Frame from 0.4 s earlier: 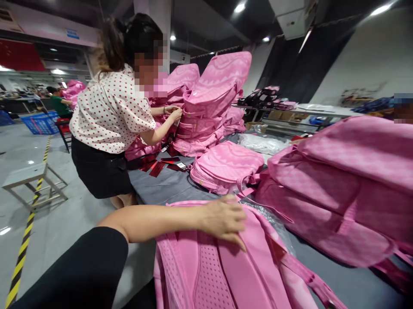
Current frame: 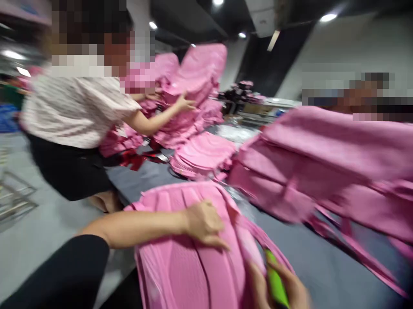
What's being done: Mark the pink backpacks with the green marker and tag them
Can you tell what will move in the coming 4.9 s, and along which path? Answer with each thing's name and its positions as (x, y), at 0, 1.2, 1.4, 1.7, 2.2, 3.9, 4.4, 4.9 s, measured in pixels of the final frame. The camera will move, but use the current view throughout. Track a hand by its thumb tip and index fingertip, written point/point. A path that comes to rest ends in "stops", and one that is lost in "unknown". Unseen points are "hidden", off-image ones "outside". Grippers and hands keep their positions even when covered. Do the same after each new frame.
pink backpack: (194, 253) (187, 223) (187, 221) (187, 223) (188, 219) (171, 228) (174, 223) (183, 250)
green marker: (276, 279) (251, 280) (247, 279) (246, 276) (248, 274) hidden hidden (243, 252)
left hand: (234, 258)/(211, 229) (219, 244)/(214, 244) (220, 244)/(214, 244) (219, 243)/(214, 244) (218, 240)/(213, 242) (198, 205)/(214, 184) (206, 205)/(227, 197) (204, 210)/(224, 194)
right hand: (253, 259)/(267, 258) (232, 250)/(230, 258) (228, 251)/(227, 257) stops

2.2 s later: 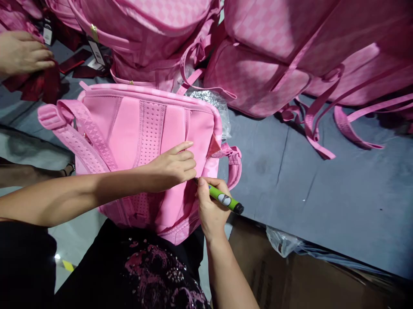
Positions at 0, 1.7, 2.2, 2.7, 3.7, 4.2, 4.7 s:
pink backpack: (150, 161) (124, 187) (132, 174) (149, 198) (165, 190) (166, 186) (164, 186)
green marker: (221, 197) hidden hidden (221, 189) (194, 177) (191, 174) (189, 171)
left hand: (190, 172)/(184, 175) (149, 150)/(170, 95) (168, 140)/(200, 114) (167, 146)/(194, 111) (178, 149)/(209, 109) (185, 149)/(214, 112) (188, 144)/(210, 114)

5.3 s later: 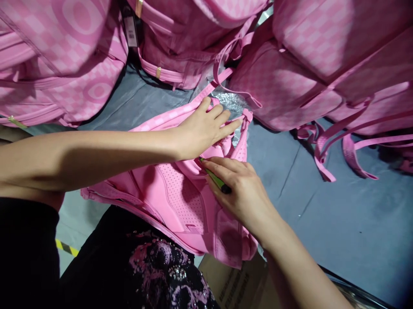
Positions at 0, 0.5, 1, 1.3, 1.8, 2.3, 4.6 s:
pink backpack: (181, 187) (181, 187) (183, 195) (185, 202) (183, 200) (183, 202) (162, 170)
green marker: (216, 177) (214, 177) (212, 182) (199, 173) (195, 167) (199, 170) (194, 165)
left hand: (214, 147)/(244, 121) (211, 142)/(240, 120) (180, 148)/(224, 103) (172, 143)/(218, 104) (173, 135)/(209, 105) (175, 132)/(212, 110) (183, 141)/(211, 108)
right hand: (209, 175)/(198, 165) (207, 175)/(198, 164) (204, 178)/(196, 165) (194, 173)/(186, 160) (191, 170)/(180, 158) (192, 169)/(182, 156) (183, 157)/(174, 149)

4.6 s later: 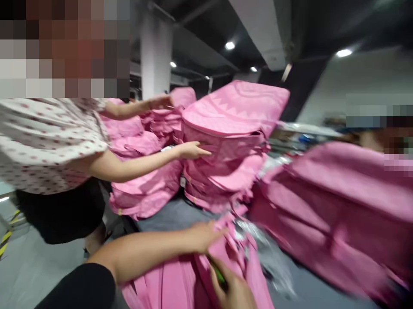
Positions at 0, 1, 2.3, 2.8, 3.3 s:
pink backpack: (190, 275) outside (182, 272) (182, 308) (180, 307)
green marker: (219, 274) (256, 269) hidden (226, 263) (215, 262)
small black tag: hidden hidden hidden (204, 243) (179, 247)
left hand: (209, 248)/(227, 228) (182, 234)/(201, 219) (191, 236)/(206, 219) (180, 237)/(182, 222) (167, 245)/(170, 219)
right hand: (209, 260)/(202, 252) (254, 268)/(255, 268) unknown

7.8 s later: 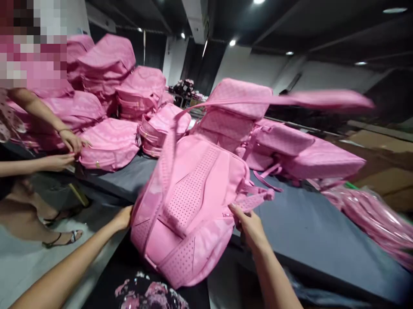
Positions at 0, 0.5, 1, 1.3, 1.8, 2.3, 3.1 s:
pink backpack: (190, 202) (176, 204) (184, 200) (188, 198) (187, 200) (186, 196) (187, 191)
green marker: hidden hidden (225, 173) (209, 200) (222, 210) (214, 210) (225, 203)
right hand: (230, 207)/(236, 215) (220, 195)/(223, 195) (218, 158)/(227, 147) (217, 188)/(215, 184) (214, 209)/(224, 202) (208, 211)/(217, 202) (218, 197)/(217, 199)

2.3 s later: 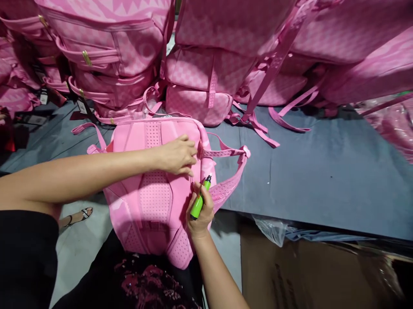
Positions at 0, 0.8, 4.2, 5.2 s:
pink backpack: (157, 185) (158, 178) (135, 214) (159, 212)
green marker: (200, 198) (217, 187) hidden (176, 177)
left hand: (192, 173)/(184, 161) (190, 173)/(185, 173) (140, 175)/(149, 143) (154, 174)/(166, 147)
right hand: (193, 196)/(204, 188) (205, 180)/(204, 181) unknown

